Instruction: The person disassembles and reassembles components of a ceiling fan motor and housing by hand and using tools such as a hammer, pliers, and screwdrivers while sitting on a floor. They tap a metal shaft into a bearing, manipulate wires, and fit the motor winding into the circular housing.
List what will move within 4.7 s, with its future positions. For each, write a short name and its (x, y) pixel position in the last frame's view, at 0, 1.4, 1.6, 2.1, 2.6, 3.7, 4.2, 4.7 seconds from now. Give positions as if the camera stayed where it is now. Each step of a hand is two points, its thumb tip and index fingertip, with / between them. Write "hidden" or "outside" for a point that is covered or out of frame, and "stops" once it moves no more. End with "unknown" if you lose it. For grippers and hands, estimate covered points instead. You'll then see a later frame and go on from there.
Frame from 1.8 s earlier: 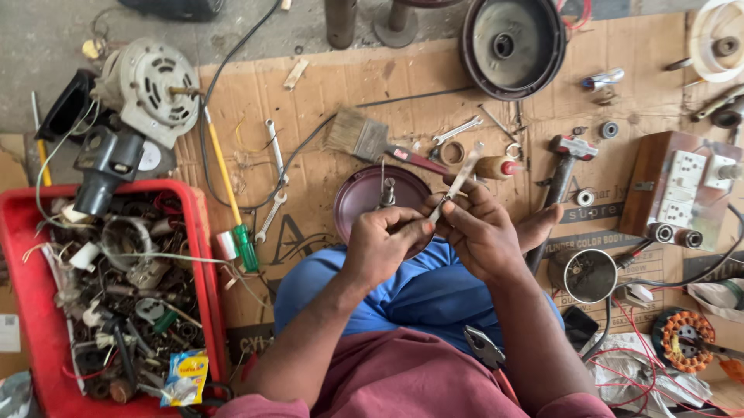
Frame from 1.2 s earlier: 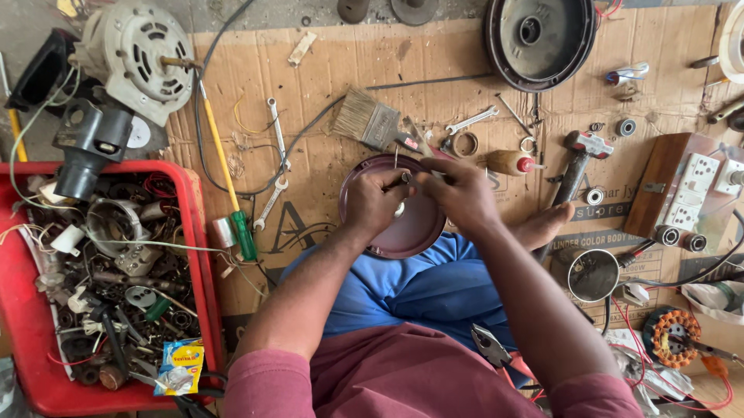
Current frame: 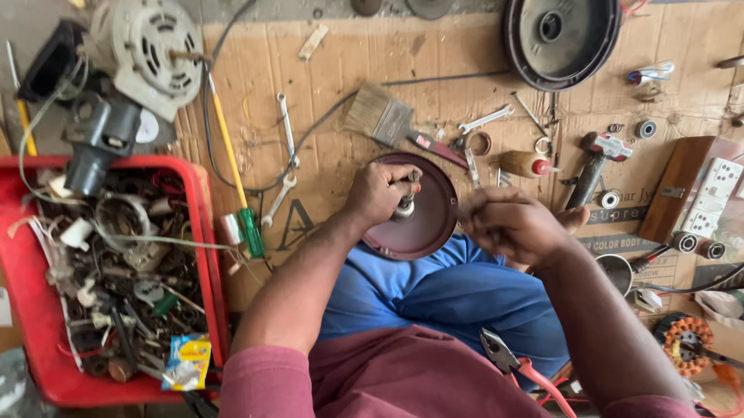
flat metal strip with looped end: (473, 170) (473, 170) (473, 170) (473, 170) (473, 170) (473, 170) (473, 170) (482, 153)
paintbrush with red handle: (395, 123) (401, 116) (409, 84) (418, 78) stops
small open-ended spanner: (486, 118) (486, 118) (495, 102) stops
right hand: (470, 218)/(453, 201) (434, 163)/(433, 152) (433, 159)/(438, 132) (434, 209)/(425, 189) (443, 181)/(437, 176) (484, 212)/(493, 203) (489, 206)/(492, 202) (514, 151)/(518, 133)

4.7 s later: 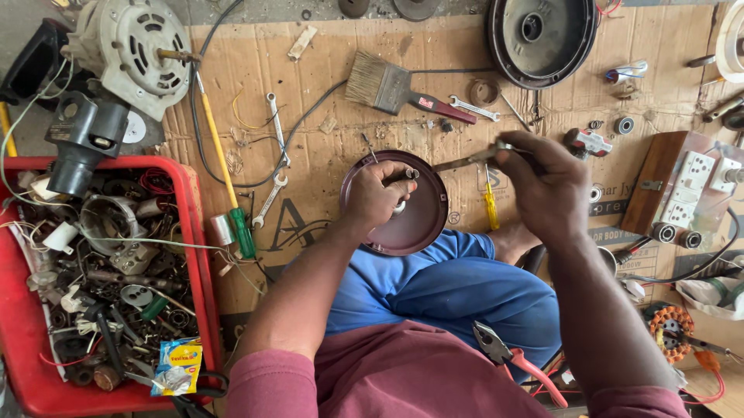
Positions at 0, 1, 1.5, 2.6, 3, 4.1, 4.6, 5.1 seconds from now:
maroon fan cover with shaft: (398, 207) (402, 208) (404, 202) (398, 198) (402, 185) (399, 206) (388, 223) (375, 232)
flat metal strip with looped end: (470, 159) (423, 167) (419, 158) (404, 163) (395, 162) hidden (364, 170) (379, 177)
red-handled pliers: (507, 355) (507, 355) (507, 355) (507, 355) (523, 361) (480, 235) (482, 220) (458, 224)
left hand: (413, 182)/(415, 173) (416, 188)/(420, 171) (413, 178)/(417, 159) (410, 174)/(408, 166) (406, 174)/(407, 160) (416, 194)/(415, 185) (371, 186)/(378, 177) (375, 191)/(388, 177)
right hand: (500, 157)/(504, 139) (431, 163)/(427, 147) (424, 159)/(421, 146) (567, 308)/(567, 311) (540, 398)/(519, 377) (463, 269)/(459, 212) (467, 249)/(479, 201) (485, 199)/(495, 185)

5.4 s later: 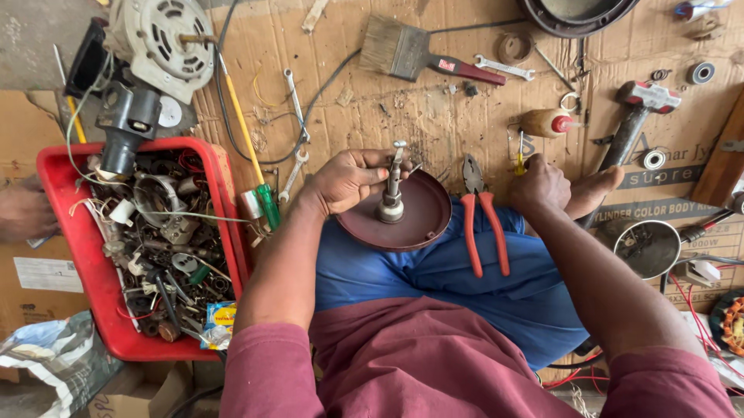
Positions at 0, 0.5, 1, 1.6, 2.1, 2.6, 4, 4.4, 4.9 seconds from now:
flat metal strip with looped end: (399, 152) (399, 149) (411, 148) (410, 151) (409, 154) (409, 154) (406, 168) (406, 158) (382, 140)
left hand: (385, 174)/(403, 159) (388, 175)/(404, 166) (398, 170)/(411, 169) (402, 173)/(411, 177) (402, 176)/(410, 176) (404, 177)/(410, 181) (401, 178)/(411, 179) (400, 174)/(412, 173) (387, 156)/(396, 158)
right hand: (514, 175)/(530, 167) (413, 141)/(415, 128) (412, 146)/(420, 131) (406, 152)/(412, 145) (405, 154)/(410, 143) (406, 159)/(406, 147) (408, 154)/(407, 141) (406, 147)/(406, 137) (451, 143)/(450, 119)

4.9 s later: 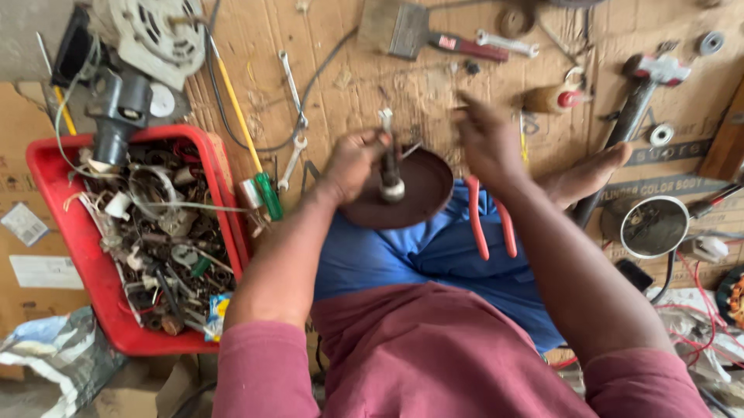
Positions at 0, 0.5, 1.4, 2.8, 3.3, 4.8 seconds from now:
maroon fan cover with shaft: (394, 189) (378, 182) (374, 161) (384, 189) (398, 186) (410, 196)
flat metal strip with looped end: (386, 121) (364, 118) (392, 124) (355, 106) (405, 136) (428, 87)
red-handled pliers: (482, 200) (477, 172) (423, 129) (490, 179) stops
left hand: (391, 137)/(400, 139) (363, 130)/(375, 129) (391, 137)/(397, 127) (354, 127)/(369, 124) (404, 175)/(411, 152) (415, 112)/(418, 88)
right hand: (457, 121)/(456, 97) (456, 207)/(484, 166) (444, 185)/(420, 119) (491, 113)/(496, 96) (404, 113)/(409, 108) (451, 47)/(454, 57)

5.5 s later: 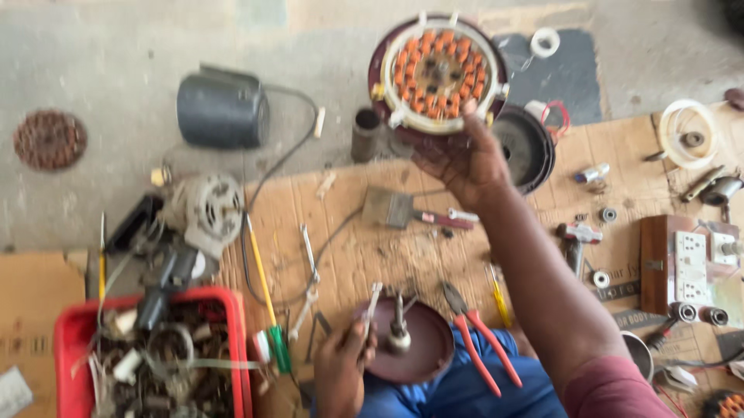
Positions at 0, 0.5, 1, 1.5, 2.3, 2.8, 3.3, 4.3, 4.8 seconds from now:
flat metal strip with looped end: (372, 303) (328, 340) (332, 328) (340, 321) (400, 106) (415, 113) (415, 118) stops
hammer with red head: (575, 255) (575, 255) (575, 255) (575, 255) (557, 279) (625, 273) (496, 155) (467, 154) (463, 154)
fan housing with copper-wound stator: (437, 77) (492, 22) (697, 148) (666, 168) (645, 177) stops
left hand: (361, 326)/(369, 326) (326, 306)/(336, 309) (348, 300)/(354, 303) (357, 265)/(360, 268) (390, 130)/(385, 121) (400, 129)/(398, 123) (395, 135)/(403, 126) stops
right hand: (465, 110)/(436, 118) (511, 88)/(481, 71) (709, 179)/(686, 177) (665, 186)/(649, 184) (541, 290)/(560, 292) (625, 284)/(619, 277) (486, 165)/(490, 126) (460, 154)/(459, 118) (457, 156)/(459, 120)

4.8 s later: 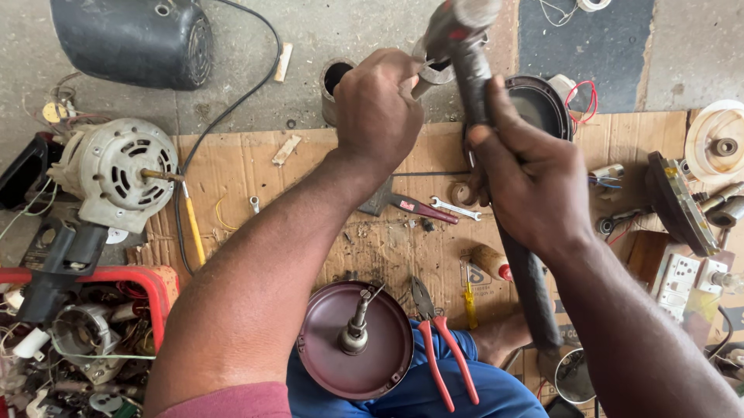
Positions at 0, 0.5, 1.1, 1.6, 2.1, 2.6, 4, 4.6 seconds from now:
flat metal strip with looped end: (425, 64) (427, 59) (442, 57) (448, 58) (449, 56) (444, 59) (429, 64) (437, 59)
hammer with red head: (493, 151) (524, 168) (533, 175) (543, 147) (557, 132) (545, 147) (507, 161) (522, 155)
left hand: (397, 73)/(414, 70) (414, 72)/(417, 59) (422, 85)/(418, 73) (409, 74)/(414, 72) (408, 73)/(413, 76) (408, 77)/(411, 73) (405, 74)/(415, 68) (412, 73)/(417, 60)
right hand: (477, 137)/(492, 83) (506, 140)/(522, 89) (520, 150)/(534, 101) (528, 120)/(549, 70) (549, 105)/(571, 54) (529, 115)/(540, 72) (489, 142)/(502, 93) (514, 143)/(535, 93)

